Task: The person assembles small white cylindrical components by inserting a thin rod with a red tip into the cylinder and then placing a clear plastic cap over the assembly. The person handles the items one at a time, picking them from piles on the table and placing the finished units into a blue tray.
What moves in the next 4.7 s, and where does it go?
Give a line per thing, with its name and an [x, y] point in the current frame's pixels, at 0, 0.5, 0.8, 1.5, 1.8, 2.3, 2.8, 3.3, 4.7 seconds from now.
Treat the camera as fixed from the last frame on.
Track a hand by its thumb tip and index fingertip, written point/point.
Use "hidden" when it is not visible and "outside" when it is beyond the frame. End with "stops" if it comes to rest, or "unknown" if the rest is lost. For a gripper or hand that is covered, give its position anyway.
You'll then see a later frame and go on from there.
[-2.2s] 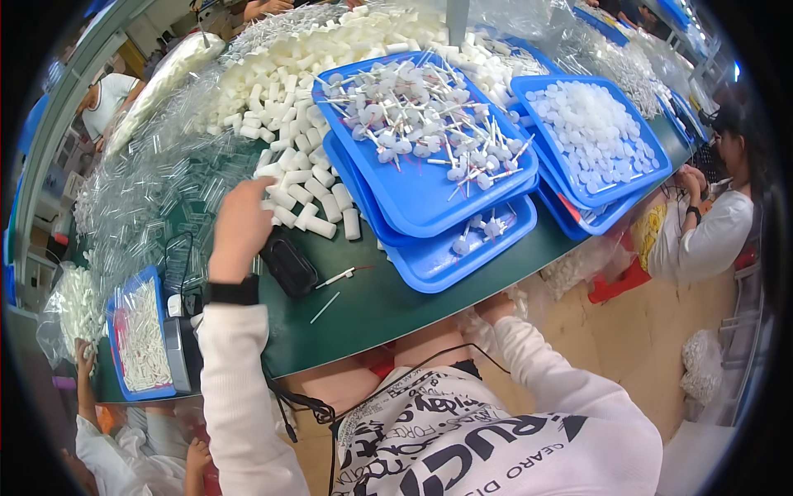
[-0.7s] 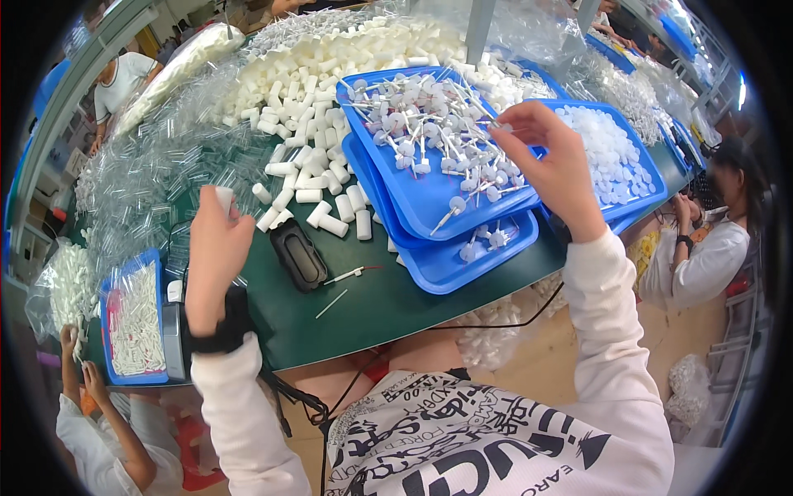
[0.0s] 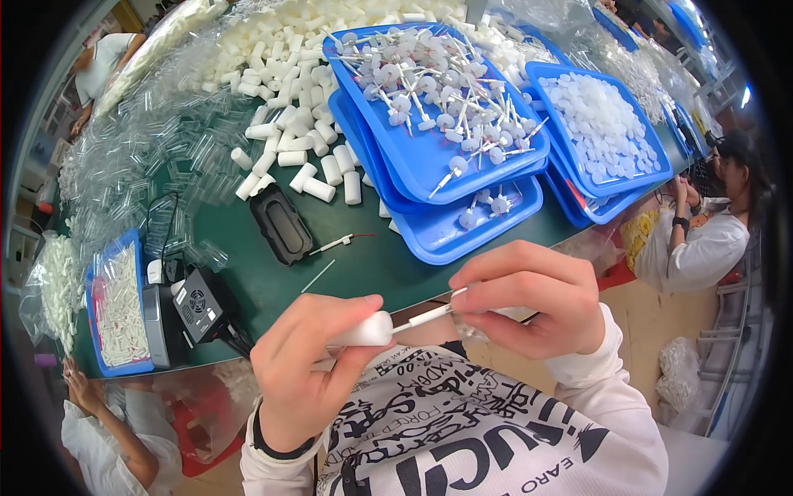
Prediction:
white foam cylinder: [364, 330] [366, 318] [380, 326] [413, 338] [403, 333] [406, 325] [432, 310] [430, 319] [395, 336]
thin rod with round plug and red wire: [431, 315] [429, 309] [441, 307] [444, 331] [436, 324] [431, 316] [462, 305] hidden [408, 326]
clear plastic tube cap: hidden hidden [340, 350] [353, 360] [358, 364] [366, 351] [371, 320] [380, 337] [393, 338]
left hand: [381, 336]/[371, 294] [359, 327]/[367, 275] [394, 336]/[371, 304] [404, 345]/[404, 330] [404, 341]/[398, 322] [403, 332]/[393, 306] [381, 336]/[369, 300] [397, 347]/[384, 316] [381, 330]/[398, 328]
right hand: [469, 312]/[466, 303] [467, 309]/[462, 305] [466, 326]/[462, 317] [455, 345]/[457, 318] [450, 343]/[449, 302] [426, 335]/[426, 297] [433, 329]/[439, 308] [431, 329]/[430, 312] [436, 344]/[430, 295]

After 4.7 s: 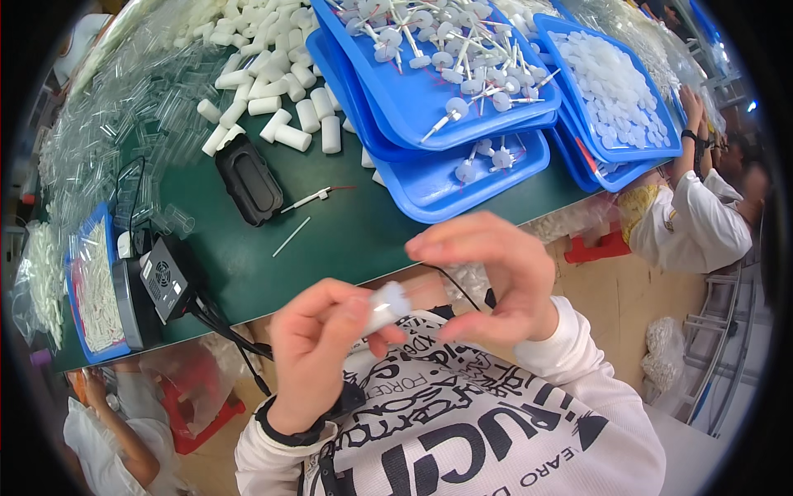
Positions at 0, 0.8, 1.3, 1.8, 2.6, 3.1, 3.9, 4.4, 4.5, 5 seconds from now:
white foam cylinder: [377, 311] [388, 341] [403, 348] [410, 351] [400, 328] [406, 339] [403, 368] [398, 343] [396, 331] [406, 342]
thin rod with round plug and red wire: [393, 299] [415, 329] [434, 332] [429, 345] [409, 315] [430, 332] [435, 355] [427, 331] [425, 325] [432, 337]
clear plastic tube cap: [374, 314] [384, 344] [400, 351] [408, 352] [399, 330] [404, 340] [399, 370] [395, 345] [392, 332] [402, 343]
left hand: [360, 305]/[381, 301] [401, 355]/[394, 322] [419, 359]/[403, 317] [411, 359]/[402, 325] [388, 328]/[383, 304] [400, 351]/[398, 333] [398, 382]/[416, 386] [402, 368]/[407, 364] [412, 352]/[396, 333] [398, 350]/[397, 342]
right hand: [427, 324]/[420, 263] [427, 345]/[424, 327] [451, 343]/[432, 317] [441, 350]/[430, 328] [422, 324]/[403, 296] [435, 353]/[429, 313] [437, 370]/[440, 338] [433, 360]/[433, 323] [431, 350]/[430, 312] [433, 356]/[433, 314]

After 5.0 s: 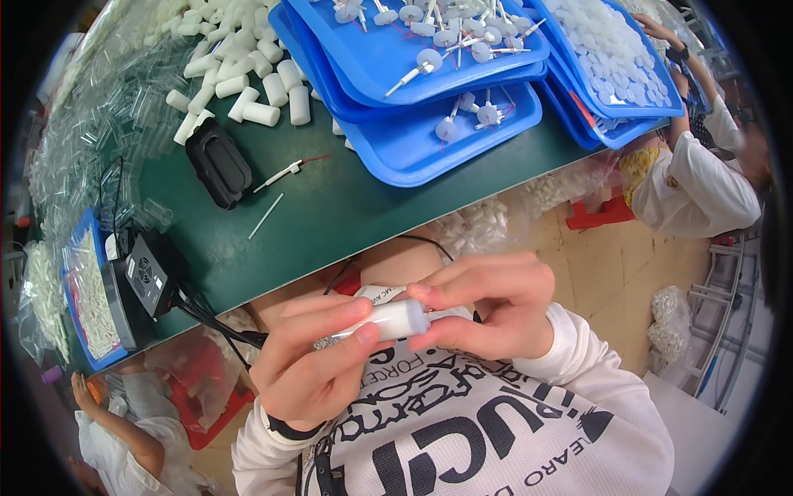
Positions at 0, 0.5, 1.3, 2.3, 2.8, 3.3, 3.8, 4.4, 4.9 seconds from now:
white foam cylinder: [387, 322] [417, 288] hidden hidden hidden hidden hidden hidden hidden
thin rod with round plug and red wire: [416, 316] [443, 295] hidden hidden hidden hidden hidden hidden hidden
clear plastic tube cap: [383, 324] [414, 288] hidden hidden hidden hidden hidden hidden hidden
white foam cylinder: [201, 99] [201, 99] [205, 99] [171, 134] [141, 172] [291, 203] [308, 267] [304, 240] [342, 253]
thin rod with round plug and red wire: hidden hidden hidden hidden outside [432, 93] [367, 250] [345, 215] [397, 228]
left hand: [382, 331]/[374, 323] [400, 303]/[387, 278] [195, 107]/[183, 101] [159, 139]/[156, 131] [167, 152]/[147, 144] [335, 224]/[328, 173] [355, 279]/[340, 236] [351, 255]/[290, 174] [298, 275]/[319, 236]
right hand: [419, 337]/[414, 290] [440, 311]/[440, 277] [479, 208]/[491, 194] outside outside [490, 101]/[468, 3] [379, 272]/[368, 209] [355, 231]/[347, 190] [394, 248]/[395, 198]

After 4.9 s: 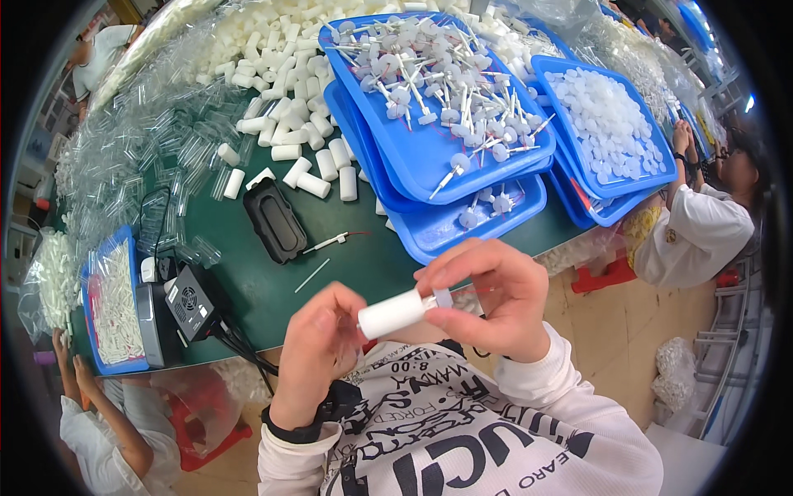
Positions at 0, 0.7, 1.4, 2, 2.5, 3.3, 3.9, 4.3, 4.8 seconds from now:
white foam cylinder: [392, 314] [393, 333] [398, 328] [438, 306] [432, 314] [411, 323] [409, 358] [396, 339] [400, 361]
thin rod with round plug and red wire: [435, 300] [426, 321] [429, 317] [476, 312] [467, 309] [438, 312] [431, 354] [415, 327] [424, 350]
clear plastic tube cap: hidden [345, 363] [347, 358] [377, 310] [386, 326] [404, 326] [406, 359] [394, 341] [396, 362]
left hand: [353, 327]/[369, 299] [397, 345]/[386, 306] [397, 335]/[386, 316] [365, 313]/[384, 283] [389, 338]/[393, 303] [400, 349]/[389, 321] [409, 371]/[402, 346] [376, 339]/[391, 327] [406, 371]/[411, 350]
right hand: [431, 313]/[435, 280] [426, 343]/[425, 305] [422, 351]/[427, 299] [447, 320]/[445, 301] [438, 324]/[440, 305] [443, 332]/[436, 298] [437, 358]/[430, 338] [454, 339]/[442, 297] [432, 364]/[425, 340]

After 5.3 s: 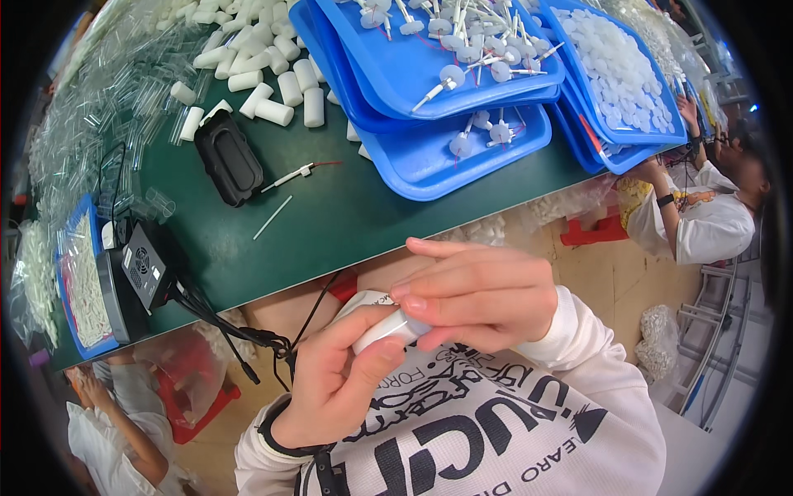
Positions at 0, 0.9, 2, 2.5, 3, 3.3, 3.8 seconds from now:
white foam cylinder: [387, 332] [370, 306] [369, 289] [357, 291] [377, 283] [363, 285] [363, 279]
thin rod with round plug and red wire: [416, 320] [378, 293] [362, 277] [357, 277] [366, 271] [359, 268] [359, 266]
clear plastic tube cap: [383, 335] [369, 309] [369, 291] [357, 293] [378, 285] [364, 288] [363, 282]
left hand: [395, 346]/[407, 319] [368, 309]/[389, 297] [353, 286]/[379, 276] [350, 286]/[369, 279] [359, 279]/[386, 266] [355, 273]/[379, 268] [362, 280]/[371, 266]
right hand: [422, 338]/[409, 304] [452, 296]/[448, 260] [372, 302]/[368, 327] [365, 299]/[356, 334] [383, 286]/[383, 321] [374, 286]/[361, 323] [373, 293]/[361, 329]

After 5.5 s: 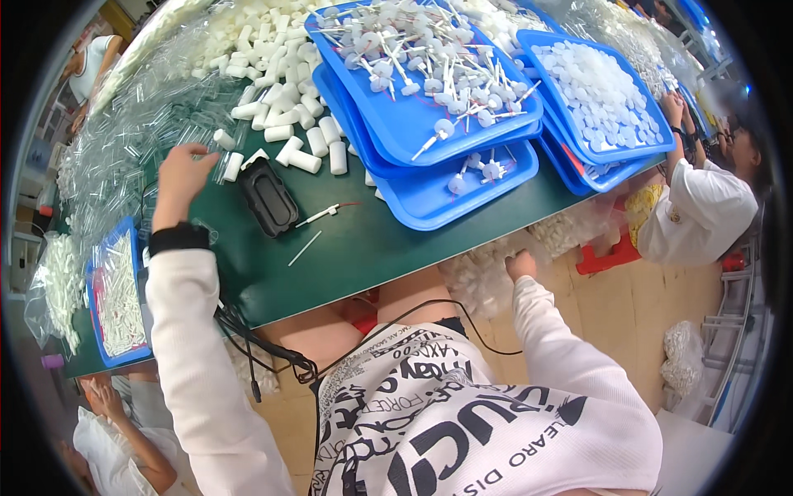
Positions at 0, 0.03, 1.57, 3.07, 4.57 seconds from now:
white foam cylinder: [233, 166] [233, 166] [389, 241] [420, 312] [404, 373]
thin rod with round plug and red wire: hidden hidden hidden [449, 293] [420, 378]
clear plastic tube cap: hidden hidden hidden [365, 329] [384, 401]
left hand: [215, 157]/[205, 150] [220, 154]/[210, 148] [385, 262]/[384, 231] [412, 324]/[403, 287] [415, 388]/[407, 377]
right hand: [511, 261]/[518, 259] [509, 258]/[516, 256] [521, 48]/[525, 23] [459, 298]/[447, 268] [428, 383]/[425, 368]

